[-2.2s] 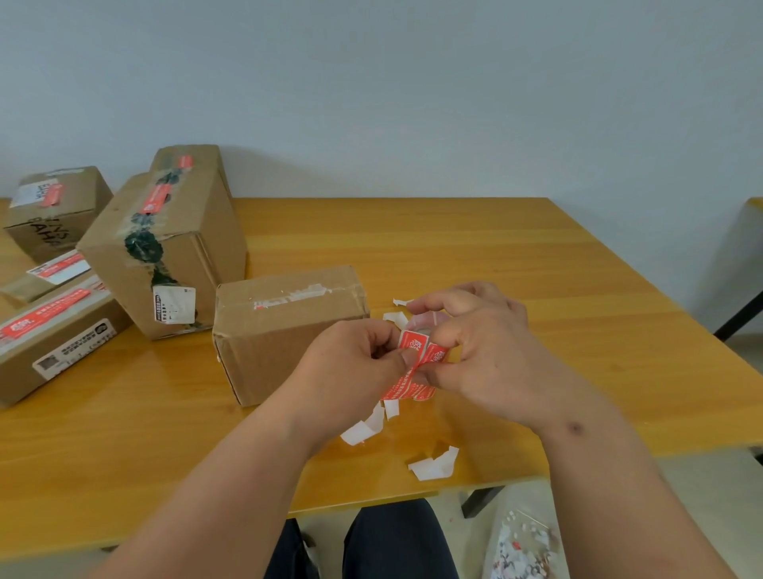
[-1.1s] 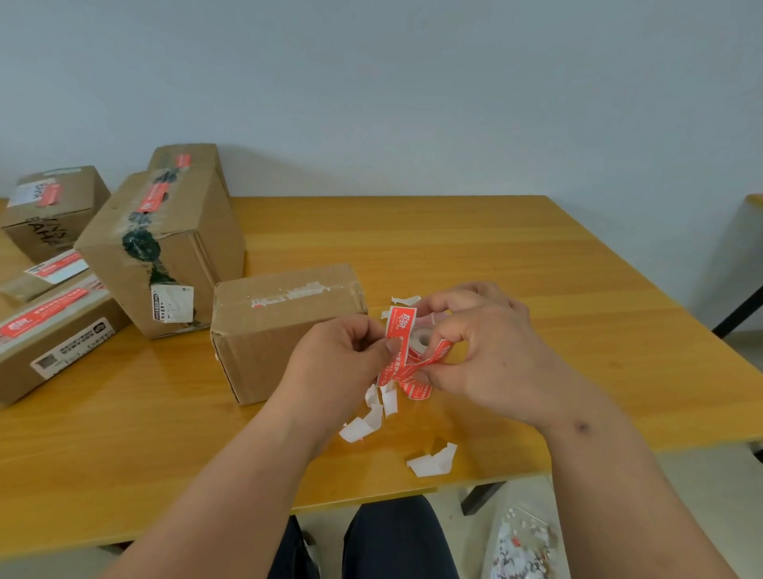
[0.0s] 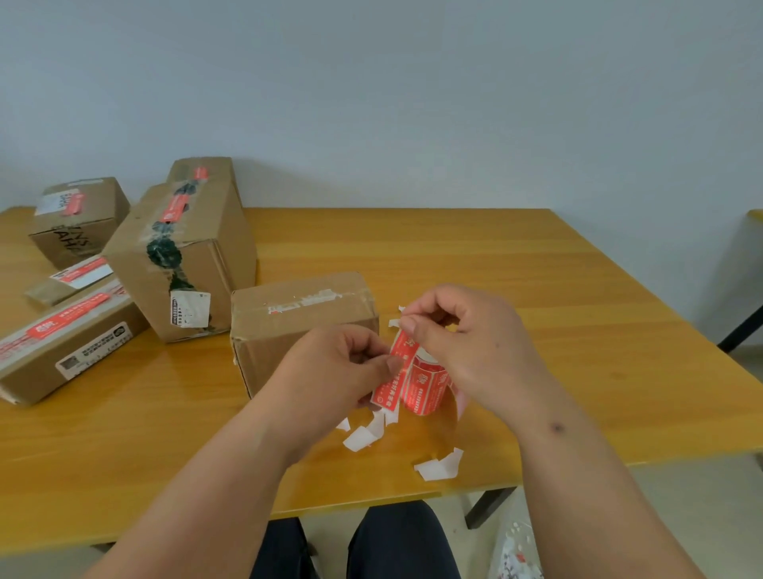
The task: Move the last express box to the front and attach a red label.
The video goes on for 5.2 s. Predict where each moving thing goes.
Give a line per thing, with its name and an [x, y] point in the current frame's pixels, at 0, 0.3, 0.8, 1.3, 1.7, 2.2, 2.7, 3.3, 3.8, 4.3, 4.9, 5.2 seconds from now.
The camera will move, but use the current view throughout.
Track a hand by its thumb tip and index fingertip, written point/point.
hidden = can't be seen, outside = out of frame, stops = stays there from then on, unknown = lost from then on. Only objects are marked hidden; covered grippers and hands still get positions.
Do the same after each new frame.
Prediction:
red label sticker: [396, 370] [382, 348] [358, 349] [346, 346] [326, 353] [320, 358] [324, 358] [330, 355] [331, 352] [332, 354] [344, 330] [327, 320]
left hand: [400, 355]/[402, 370] [363, 351]/[373, 364] [318, 368]/[333, 379] [312, 313]/[306, 276] [332, 321]/[323, 316] [328, 325]/[345, 325] [329, 329]/[347, 327] [332, 328]/[352, 329] [330, 326]/[350, 329] [332, 330]/[351, 333] [353, 337]/[347, 329] [348, 333]/[349, 343]
right hand: [401, 316]/[399, 321] [409, 298]/[404, 307] [388, 301]/[383, 306] [382, 311]/[364, 303] [355, 336]/[346, 308] [351, 343]/[342, 313] [351, 347]/[344, 320] [352, 347]/[351, 328] [353, 347]/[355, 327] [354, 350]/[362, 332] [353, 340]/[376, 322] [343, 340]/[364, 329]

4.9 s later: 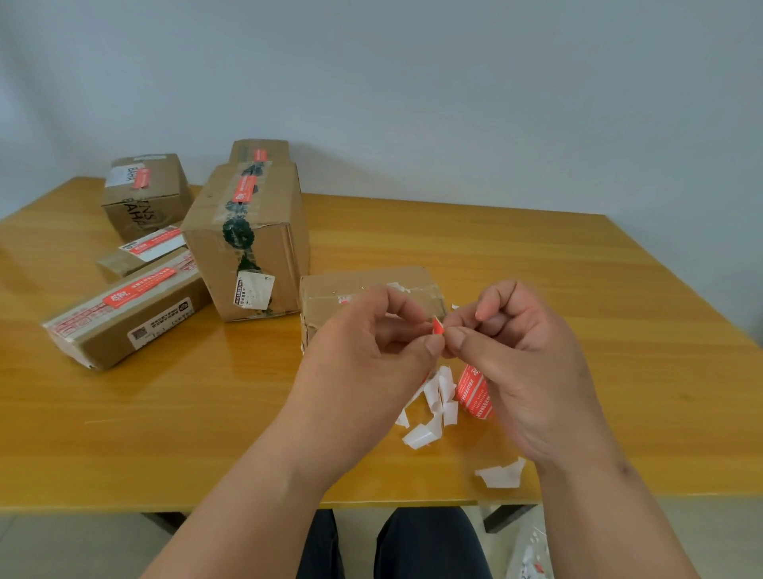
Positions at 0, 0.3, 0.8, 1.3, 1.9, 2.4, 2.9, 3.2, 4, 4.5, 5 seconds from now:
red label sticker: [436, 328] [417, 316] [387, 298] [419, 288] [407, 294] [373, 264] [368, 273] [366, 288] [367, 296] stops
white label backing strip: hidden hidden [458, 338] [458, 468] stops
left hand: [444, 336]/[439, 327] [438, 332]/[439, 341] [344, 279]/[358, 289] [378, 283]/[386, 291] [376, 294]/[390, 287] [354, 254]/[359, 246] [339, 282]/[350, 275] [337, 289]/[352, 279] [343, 294]/[355, 260] [348, 289]/[354, 256] [342, 287]/[350, 254]
right hand: [445, 339]/[475, 323] [429, 338]/[463, 329] [479, 350]/[469, 358] [443, 317]/[425, 331] [416, 282]/[403, 290] [403, 246]/[403, 246] [387, 250]/[387, 256] [386, 264]/[379, 270] [393, 272]/[384, 277] [391, 274]/[386, 278] [393, 273]/[393, 275]

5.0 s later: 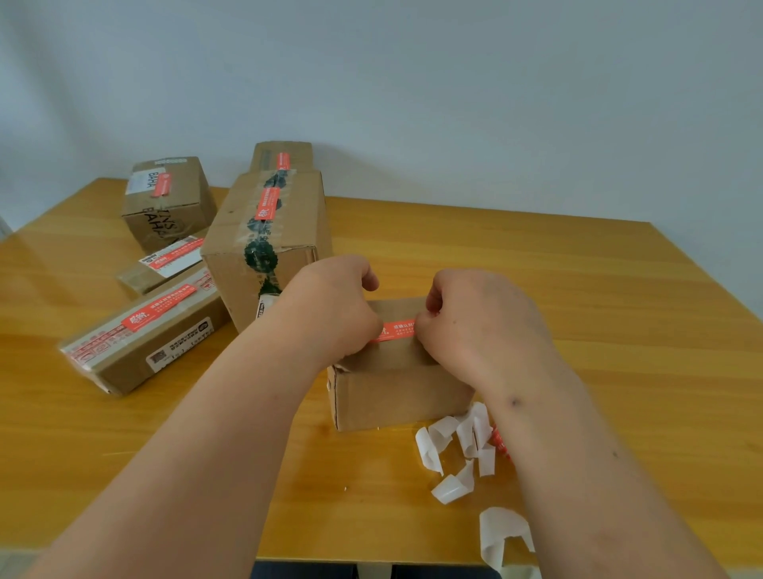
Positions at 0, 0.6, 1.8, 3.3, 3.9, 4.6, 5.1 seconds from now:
small cardboard box with shipping label: [401, 365] [401, 365] [401, 365] [408, 339] [393, 335] stops
roll of red labels: [500, 442] [500, 442] [500, 442] [500, 442] [500, 442] [556, 417] [549, 413]
left hand: [371, 317]/[380, 279] [371, 304]/[381, 274] [390, 320]/[367, 280] [380, 304]/[334, 300] [541, 378]/[540, 350] [543, 409]/[561, 389] [556, 395]/[549, 413]
right hand: [428, 304]/[427, 305] [440, 285]/[453, 266] [416, 320]/[438, 274] [448, 280]/[459, 300] [598, 405]/[576, 389] [566, 432]/[573, 434] [558, 412]/[567, 412]

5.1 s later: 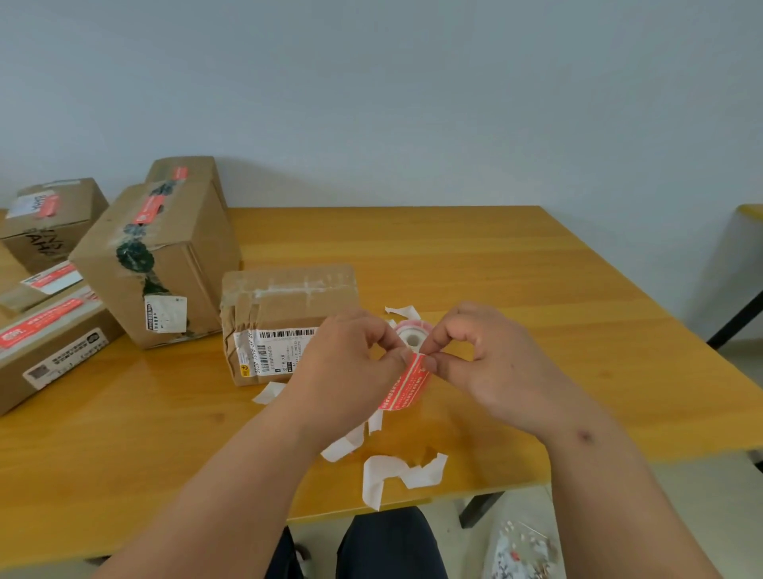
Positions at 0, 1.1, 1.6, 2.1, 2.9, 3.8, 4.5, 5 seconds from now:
red label sticker: [398, 380] [389, 382] [384, 365] [384, 361] [387, 345] [392, 343] [378, 331] [379, 323]
left hand: [411, 345]/[404, 360] [401, 344]/[400, 364] [404, 341]/[399, 365] [402, 334]/[396, 357] [403, 324]/[398, 348] [408, 347]/[398, 357] [378, 326]/[374, 345] [383, 326]/[382, 335]
right hand: [414, 359]/[417, 356] [405, 362]/[415, 366] [394, 355]/[417, 358] [392, 361]/[414, 361] [391, 357]/[405, 349] [392, 354]/[402, 351] [396, 377]/[411, 370] [390, 308]/[390, 276]

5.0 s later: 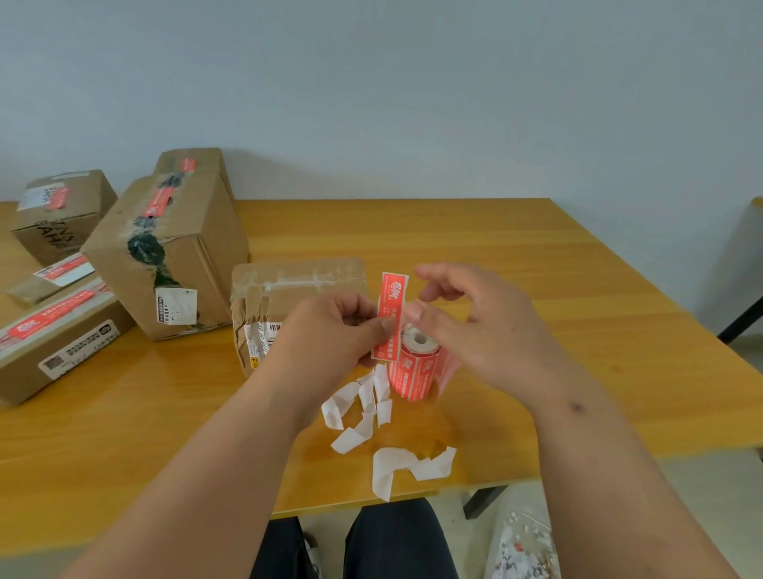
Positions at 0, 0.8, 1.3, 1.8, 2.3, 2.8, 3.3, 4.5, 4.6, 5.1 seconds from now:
red label sticker: [389, 316] [394, 324] [374, 325] [335, 317] [377, 319] [359, 309] [333, 316] [277, 245] [284, 257] [295, 280]
white label backing strip: hidden hidden hidden hidden [351, 354] [350, 396] [340, 401] stops
left hand: [393, 319]/[392, 329] [366, 367]/[376, 377] [356, 360]/[365, 368] [348, 328]/[358, 335] [312, 375]/[308, 392] [347, 370]/[337, 371] [322, 300]/[326, 301] [244, 233]/[252, 263] [252, 245]/[256, 279] [266, 262]/[259, 284]
right hand: [401, 302]/[401, 269] [399, 294]/[391, 270] [377, 297]/[382, 244] [347, 332]/[344, 344] [421, 294]/[415, 311] [406, 301]/[412, 320] [359, 279]/[352, 290] [311, 233]/[306, 237] [315, 241]/[307, 246] [324, 262]/[317, 264]

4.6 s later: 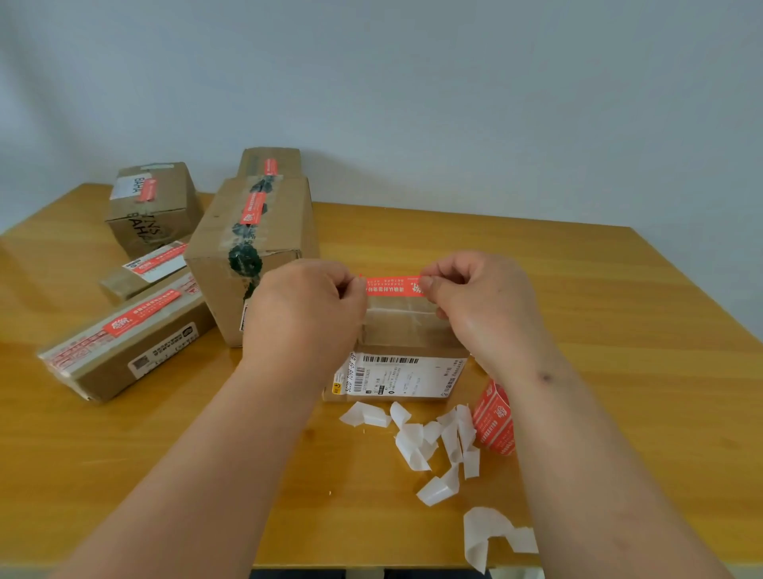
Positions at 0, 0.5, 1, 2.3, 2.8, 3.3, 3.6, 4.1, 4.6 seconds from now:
small cardboard box with shipping label: [399, 343] [399, 343] [399, 343] [399, 343] [399, 343] [399, 343] [399, 343] [401, 340] [397, 258]
red label sticker: [392, 286] [393, 308] [391, 311] [391, 311] [403, 313] [403, 313] [403, 313] [403, 313] [419, 226]
left hand: [357, 268]/[356, 305] [364, 285]/[355, 308] [370, 292]/[355, 305] [362, 299]/[370, 302] [365, 284]/[366, 292] [385, 300]/[357, 280] [362, 299]/[351, 280] [346, 297]/[353, 269] [269, 239]/[224, 200]
right hand: [422, 270]/[414, 275] [423, 290]/[412, 290] [418, 291]/[413, 292] [418, 285]/[430, 293] [443, 277]/[444, 279] [432, 303]/[446, 283] [449, 296]/[452, 283] [406, 349]/[421, 274] [389, 244]/[443, 236]

